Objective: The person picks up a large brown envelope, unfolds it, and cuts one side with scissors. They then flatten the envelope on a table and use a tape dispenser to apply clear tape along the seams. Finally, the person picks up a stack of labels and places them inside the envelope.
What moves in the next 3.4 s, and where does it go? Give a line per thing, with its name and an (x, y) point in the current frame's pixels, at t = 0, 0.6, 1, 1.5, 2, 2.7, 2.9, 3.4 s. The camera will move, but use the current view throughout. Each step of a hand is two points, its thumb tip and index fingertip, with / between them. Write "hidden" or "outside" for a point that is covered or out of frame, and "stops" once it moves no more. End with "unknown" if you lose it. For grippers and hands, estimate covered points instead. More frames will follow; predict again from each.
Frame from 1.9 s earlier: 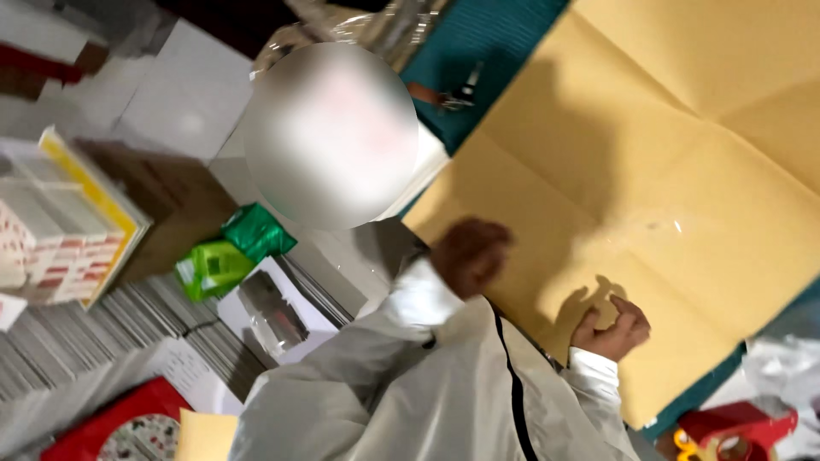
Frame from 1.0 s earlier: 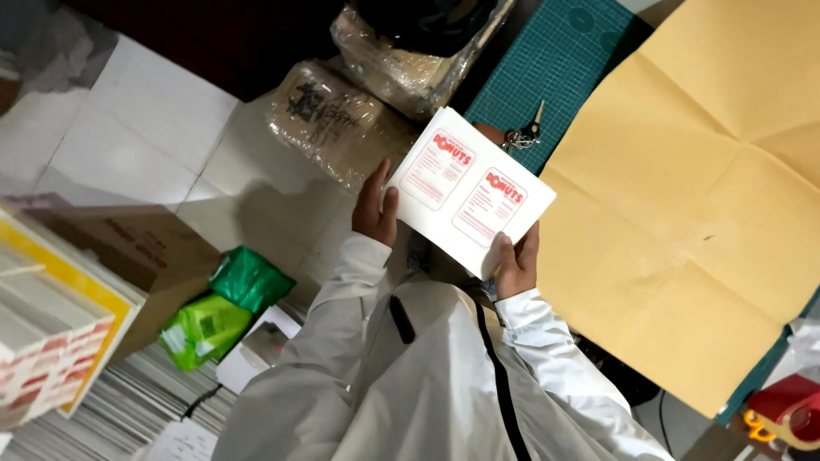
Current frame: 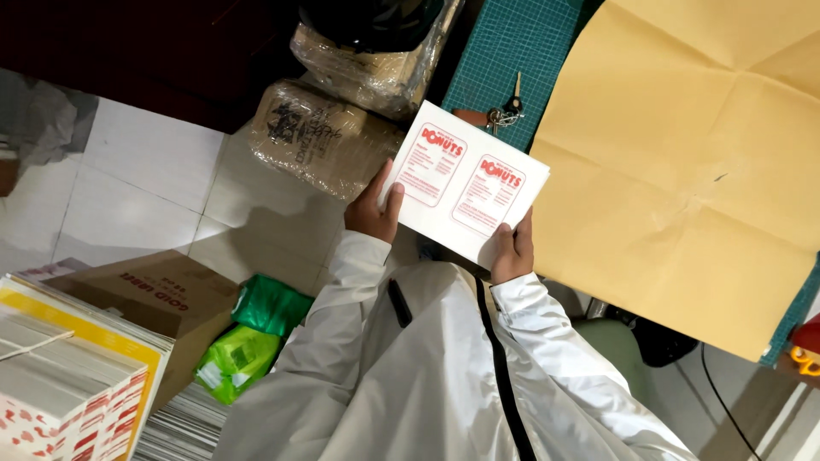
left hand: (399, 187)/(388, 162) (411, 178)/(394, 154) (415, 171)/(400, 154) (421, 173)/(398, 151) (404, 226)/(389, 168) (402, 225)/(397, 169) (402, 227)/(396, 170) (415, 208)/(376, 141)
right hand: (503, 215)/(533, 192) (504, 216)/(530, 198) (506, 208)/(533, 192) (500, 200)/(536, 184) (465, 148)/(473, 116) (467, 149)/(476, 124) (464, 151)/(475, 125) (535, 163)/(579, 128)

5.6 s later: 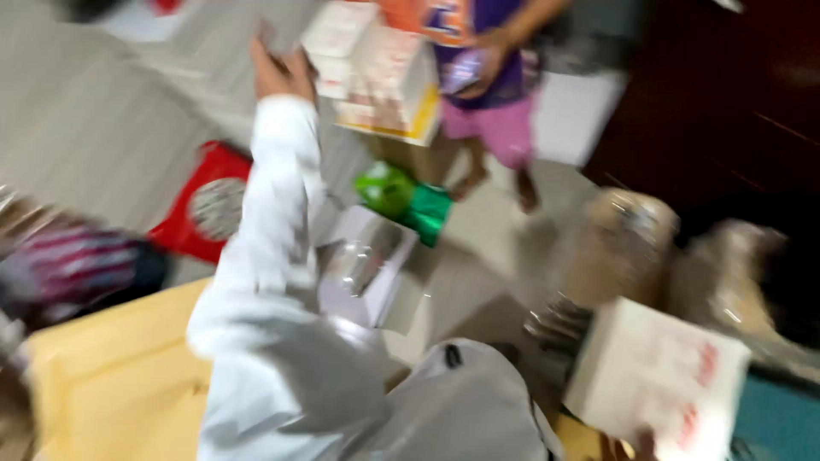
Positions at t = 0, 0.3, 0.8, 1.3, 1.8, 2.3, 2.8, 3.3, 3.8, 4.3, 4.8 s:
stack of white donut labels with red print: (669, 382) (664, 409) (649, 415) (672, 424) (680, 421) (676, 424) (671, 425) (666, 414) (638, 414) (607, 415) (565, 434)
left hand: (297, 51)/(266, 23) (652, 303)/(657, 274) (685, 372)/(673, 338) (526, 183)/(528, 150) (714, 377)/(701, 336) (709, 382)/(674, 340) (726, 369)/(674, 362) (718, 388)/(680, 367) (658, 373)/(634, 364) (604, 371)/(580, 354) (551, 378)/(547, 375)
right hand: (584, 445)/(617, 428) (649, 453)/outside (629, 450)/outside outside outside outside outside (645, 453)/outside outside outside outside

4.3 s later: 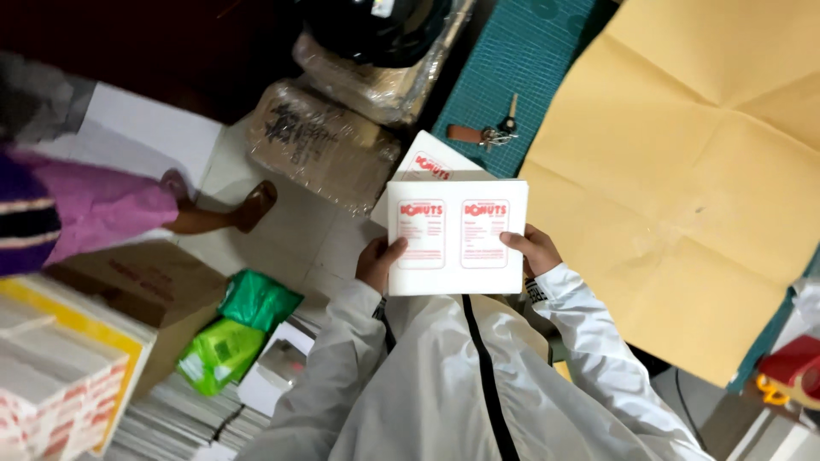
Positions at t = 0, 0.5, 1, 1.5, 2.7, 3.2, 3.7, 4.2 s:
stack of white donut labels with red print: (456, 237) (496, 276) (680, 276) (700, 264) (748, 174) (742, 176) (710, 204) (715, 203)
left hand: (416, 237)/(402, 237) (420, 283)/(418, 276) (630, 261)/(563, 244) (644, 254)/(590, 241) (700, 167)/(655, 166) (679, 174)/(647, 167) (638, 211)/(612, 196) (634, 209)/(611, 204)
right hand: (497, 234)/(501, 226) (529, 276)/(525, 258) (668, 283)/(662, 265) (683, 276)/(681, 266) (735, 197)/(726, 196) (733, 199)/(724, 195) (713, 224)/(708, 222) (716, 219)/(708, 217)

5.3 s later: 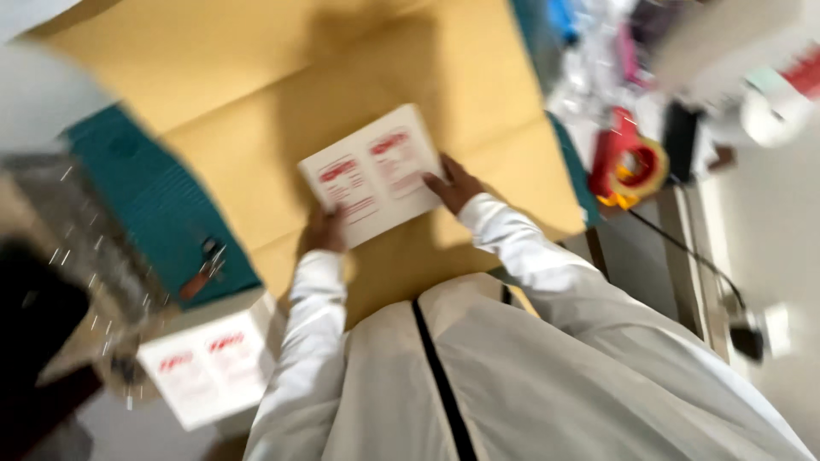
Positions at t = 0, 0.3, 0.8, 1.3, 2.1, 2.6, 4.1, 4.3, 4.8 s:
left hand: (340, 226)/(337, 208) (282, 207)/(285, 204) (297, 232)/(293, 223) (314, 284)/(304, 279) (342, 285)/(329, 277) (350, 285)/(336, 276) stops
right hand: (422, 172)/(442, 155) (499, 215)/(501, 210) (619, 247)/(598, 252) (662, 174)/(650, 189) (668, 179)/(651, 188) (682, 182)/(677, 183) (656, 168)/(671, 173) (654, 170)/(671, 172) (683, 174)/(678, 188)

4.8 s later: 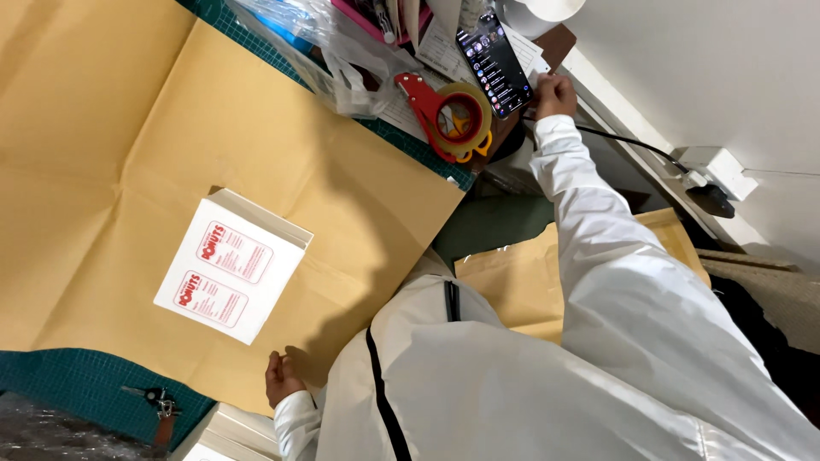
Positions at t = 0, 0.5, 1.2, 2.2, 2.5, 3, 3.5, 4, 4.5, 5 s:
left hand: (286, 361)/(275, 355) (300, 354)/(282, 356) (339, 358)/(292, 346) (337, 358)/(292, 347) stops
right hand: (543, 75)/(547, 92) (500, 198)/(502, 204) (462, 201)/(467, 191) (493, 105)/(509, 69) (493, 107)/(514, 65) (494, 111)/(515, 70) (475, 48)/(468, 29) (530, 93)/(518, 77) (517, 68)/(512, 47) (503, 58)/(503, 23)

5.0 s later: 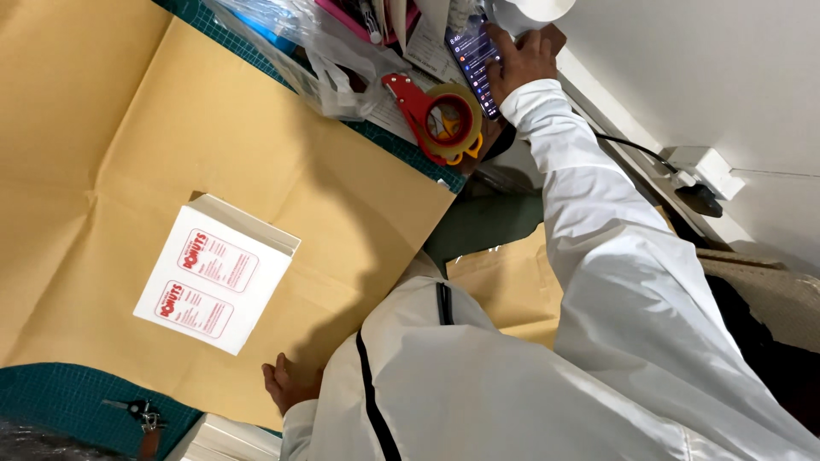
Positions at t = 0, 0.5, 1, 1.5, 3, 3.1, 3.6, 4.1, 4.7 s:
right hand: (491, 60)/(491, 24) (489, 60)/(490, 24) (496, 59)/(497, 28) (507, 65)/(504, 37) (503, 61)/(502, 30) stops

